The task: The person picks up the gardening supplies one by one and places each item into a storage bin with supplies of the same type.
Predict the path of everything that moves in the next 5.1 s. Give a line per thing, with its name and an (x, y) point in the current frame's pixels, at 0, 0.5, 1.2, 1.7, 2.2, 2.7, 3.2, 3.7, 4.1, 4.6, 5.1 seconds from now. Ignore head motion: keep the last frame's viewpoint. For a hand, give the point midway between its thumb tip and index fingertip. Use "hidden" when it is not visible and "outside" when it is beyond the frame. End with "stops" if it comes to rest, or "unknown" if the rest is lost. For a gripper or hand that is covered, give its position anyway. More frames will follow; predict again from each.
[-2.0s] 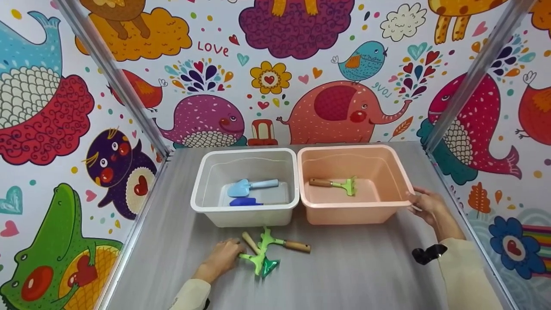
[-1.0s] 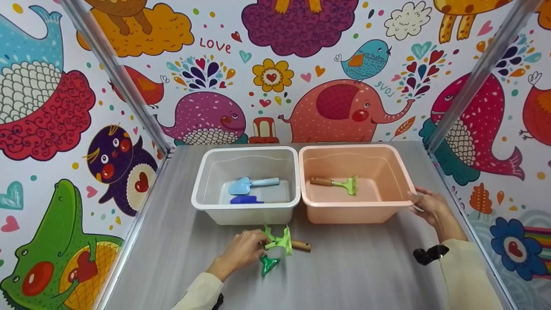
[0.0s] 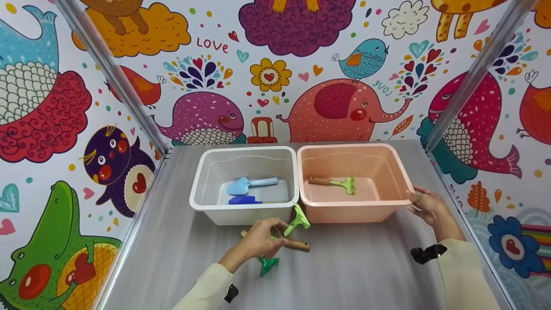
light green hand rake with wooden handle: (287, 232) (295, 226) (303, 206) (317, 194) (321, 184) (324, 180) (324, 178) (322, 180) (322, 185) (331, 191) (341, 198)
left hand: (288, 240) (298, 232) (306, 210) (319, 200) (325, 188) (327, 182) (329, 183) (331, 190) stops

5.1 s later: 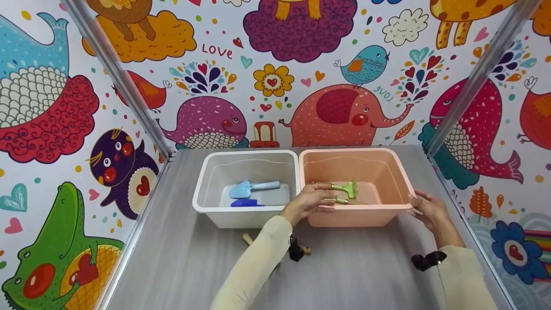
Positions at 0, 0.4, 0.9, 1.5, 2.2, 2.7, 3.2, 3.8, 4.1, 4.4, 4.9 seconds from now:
left hand: (335, 194) (332, 200) (323, 210) (315, 225) (306, 241) (305, 250) (299, 250) (297, 252) (297, 252) (297, 252) (302, 251)

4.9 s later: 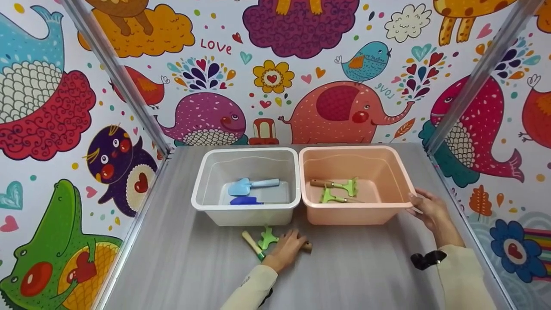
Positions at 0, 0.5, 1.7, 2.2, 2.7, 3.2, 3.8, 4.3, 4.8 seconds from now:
light green hand rake with wooden handle: (287, 242) (296, 240) (311, 232) (312, 219) (317, 212) (314, 193) (313, 180) (306, 173) (311, 180)
left hand: (301, 249) (311, 241) (317, 218) (315, 204) (314, 194) (309, 175) (302, 168) (294, 163) (297, 163)

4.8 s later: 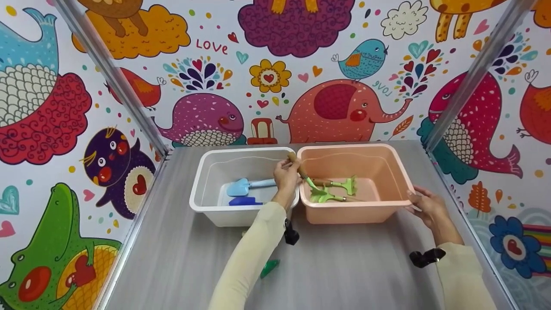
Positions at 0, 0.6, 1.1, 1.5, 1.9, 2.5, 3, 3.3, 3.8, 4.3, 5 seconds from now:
light green hand rake with wooden handle: (309, 180) (311, 183) (311, 185) (349, 185) stops
left hand: (296, 163) (305, 168) (310, 172) (310, 172) (312, 178) (310, 190) (308, 203) (307, 212) (302, 228) (292, 238) (274, 242)

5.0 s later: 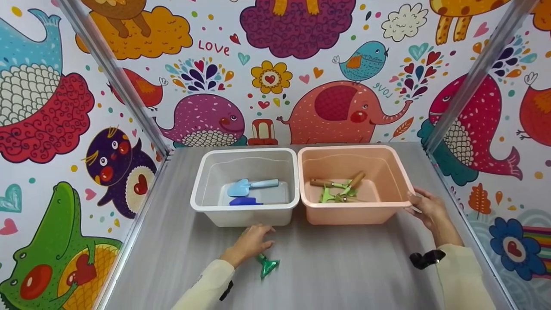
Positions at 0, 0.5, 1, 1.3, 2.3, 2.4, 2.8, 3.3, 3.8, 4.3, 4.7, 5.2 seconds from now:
dark green hand rake with pale handle: (259, 253) (259, 253) (258, 252) (258, 252) (256, 254) (257, 254) (261, 253) (269, 249) (275, 242) (283, 233) (286, 226) (291, 214)
left hand: (274, 242) (264, 250) (261, 250) (258, 253) (259, 256) (259, 256) (263, 256) (271, 253) (279, 248) (287, 240) (290, 233) (295, 220)

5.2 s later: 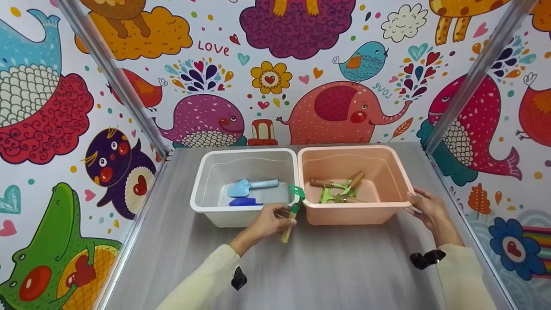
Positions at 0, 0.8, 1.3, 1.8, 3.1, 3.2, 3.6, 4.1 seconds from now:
dark green hand rake with pale handle: (292, 215) (297, 199) (306, 186) (309, 174) (319, 176) stops
left hand: (295, 221) (300, 203) (309, 191) (312, 178) (321, 179) (322, 180) (323, 186) (326, 187)

